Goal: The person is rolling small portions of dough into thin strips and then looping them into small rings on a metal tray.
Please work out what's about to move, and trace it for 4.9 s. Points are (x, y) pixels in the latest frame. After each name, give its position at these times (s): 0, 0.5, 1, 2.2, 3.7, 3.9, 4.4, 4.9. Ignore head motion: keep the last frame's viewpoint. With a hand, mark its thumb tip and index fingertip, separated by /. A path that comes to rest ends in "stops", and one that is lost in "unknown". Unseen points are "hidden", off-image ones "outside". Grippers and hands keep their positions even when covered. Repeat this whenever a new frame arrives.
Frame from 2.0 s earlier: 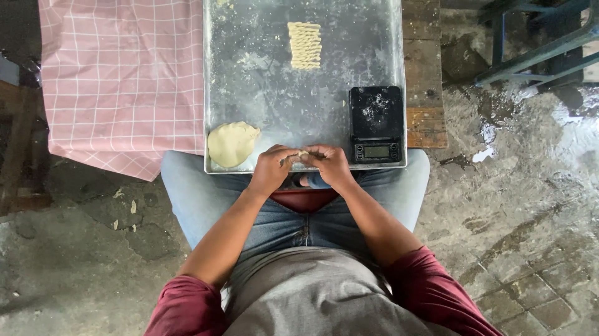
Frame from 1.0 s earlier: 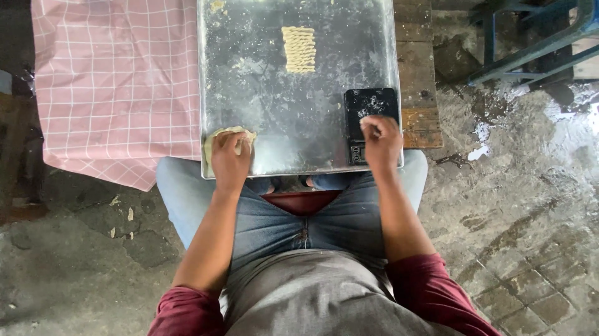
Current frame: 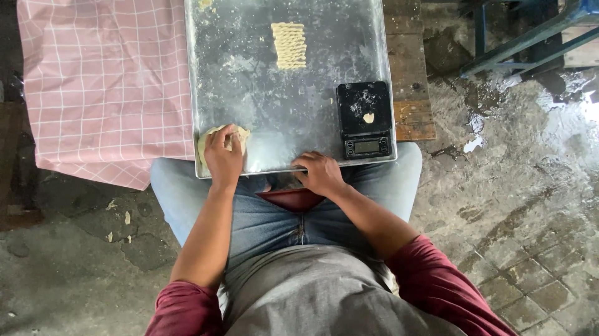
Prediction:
small piece of pale dough: (369, 118) (369, 118) (369, 118) (369, 116) hidden hidden (299, 158) hidden
left hand: (234, 138)/(232, 128) (244, 139)/(246, 133) (285, 161)/(292, 157) (229, 136)/(229, 129) (289, 162)/(300, 155) (289, 160)/(296, 157) (291, 162)/(298, 156) (295, 161)/(296, 156)
right hand: (292, 169)/(294, 167) (291, 170)/(291, 165) (296, 160)/(293, 153) (366, 117)/(370, 114) (294, 156)/(287, 167) stops

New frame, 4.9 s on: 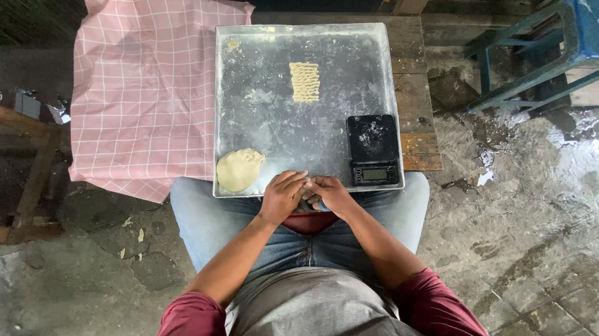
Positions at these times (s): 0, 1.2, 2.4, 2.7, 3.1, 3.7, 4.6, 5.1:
small piece of pale dough: hidden hidden (293, 175) (300, 178) (308, 182) hidden hidden hidden
left hand: (306, 184)/(308, 180) (312, 187)/(311, 179) (294, 174)/(293, 166) (299, 184)/(310, 170) (303, 185)/(308, 177) (296, 178)/(293, 167) (239, 129)/(219, 114) (225, 126)/(208, 106)
right hand: (306, 182)/(301, 189) (306, 188)/(302, 185) (307, 177)/(302, 174) (307, 180)/(301, 180) (309, 181)/(302, 184) (317, 174)/(314, 157) (288, 167)/(295, 141) (266, 132)/(271, 107)

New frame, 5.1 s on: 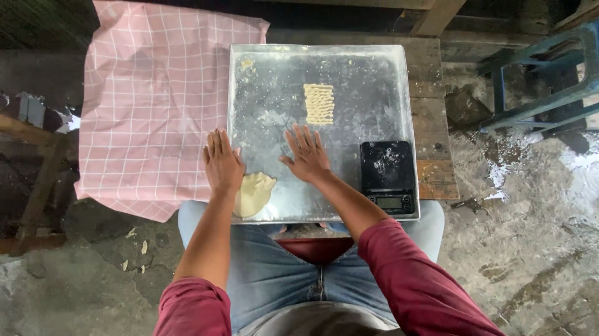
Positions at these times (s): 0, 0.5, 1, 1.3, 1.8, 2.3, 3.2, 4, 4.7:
right hand: (279, 157)/(285, 131) (305, 199)/(310, 172) (272, 159)/(279, 131) (293, 191)/(294, 163) (277, 154)/(277, 132) (276, 164)/(275, 141) (279, 171)/(280, 147) (276, 130)/(274, 106) (269, 160)/(276, 132)

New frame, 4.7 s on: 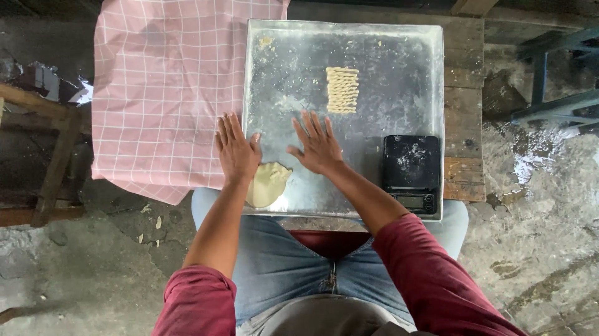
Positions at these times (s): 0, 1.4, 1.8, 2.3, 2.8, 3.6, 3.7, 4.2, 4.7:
small piece of pale dough: hidden (322, 156) hidden hidden hidden (332, 175) (334, 174) (334, 173) (325, 174)
left hand: (258, 136)/(231, 114) (275, 133)/(262, 114) (328, 169)/(320, 147) (329, 182)/(324, 158) (327, 184)/(324, 161) (334, 201)/(326, 179) (334, 200)/(326, 178) (332, 196)/(324, 173) (323, 194)/(319, 172)
right hand: (285, 150)/(293, 119) (329, 117)/(331, 92) (327, 169)/(322, 143) (330, 173)/(325, 150) (333, 172)/(330, 152) (338, 195)/(338, 174) (337, 193)/(338, 171) (337, 190)/(341, 167) (325, 192)/(324, 171)

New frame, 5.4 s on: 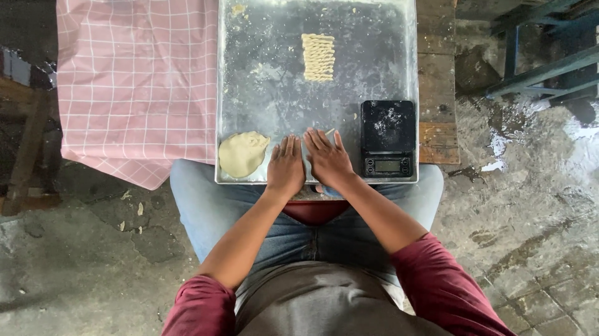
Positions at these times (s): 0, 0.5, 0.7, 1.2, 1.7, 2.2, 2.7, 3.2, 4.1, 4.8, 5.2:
small piece of pale dough: (303, 138) (304, 140) (307, 144) (314, 147) (316, 145) (317, 145) (318, 146) (313, 149) (312, 152) (314, 152) (318, 159)
left hand: (299, 163)/(297, 140) (303, 161)/(298, 142) (304, 167)/(298, 148) (311, 172)/(304, 153) (313, 168)/(302, 147) (312, 168)/(300, 147) (310, 176)/(300, 152) (286, 159)/(285, 161) (305, 169)/(309, 172) (298, 163)/(306, 159) (318, 148)/(317, 151)
right hand: (308, 157)/(306, 137) (310, 156)/(310, 135) (316, 163)/(315, 142) (325, 161)/(326, 140) (325, 157)/(328, 136) (325, 158)/(332, 134) (329, 162)/(337, 139) (343, 138)/(340, 142) (325, 171)/(315, 161) (319, 163)/(316, 159) (319, 167)/(319, 162)

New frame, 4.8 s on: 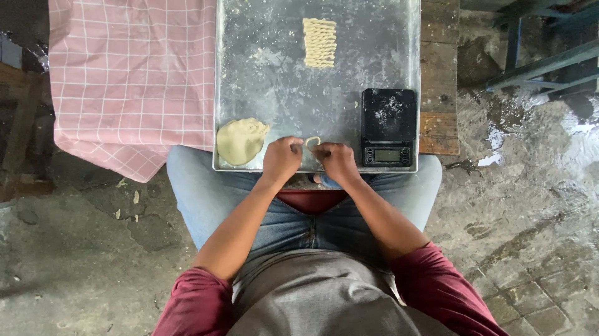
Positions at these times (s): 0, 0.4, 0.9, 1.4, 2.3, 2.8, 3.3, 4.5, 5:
small piece of pale dough: (313, 139) (316, 147) (309, 151) (305, 151) (303, 155) (305, 152) (301, 150) stops
left hand: (296, 150)/(304, 146) (316, 136)/(316, 139) (301, 145)/(301, 147) (297, 152)/(298, 146) (293, 162)/(292, 159) (292, 150)/(292, 150) (290, 152)/(288, 153) (288, 156)/(286, 154) (287, 157)/(285, 156)

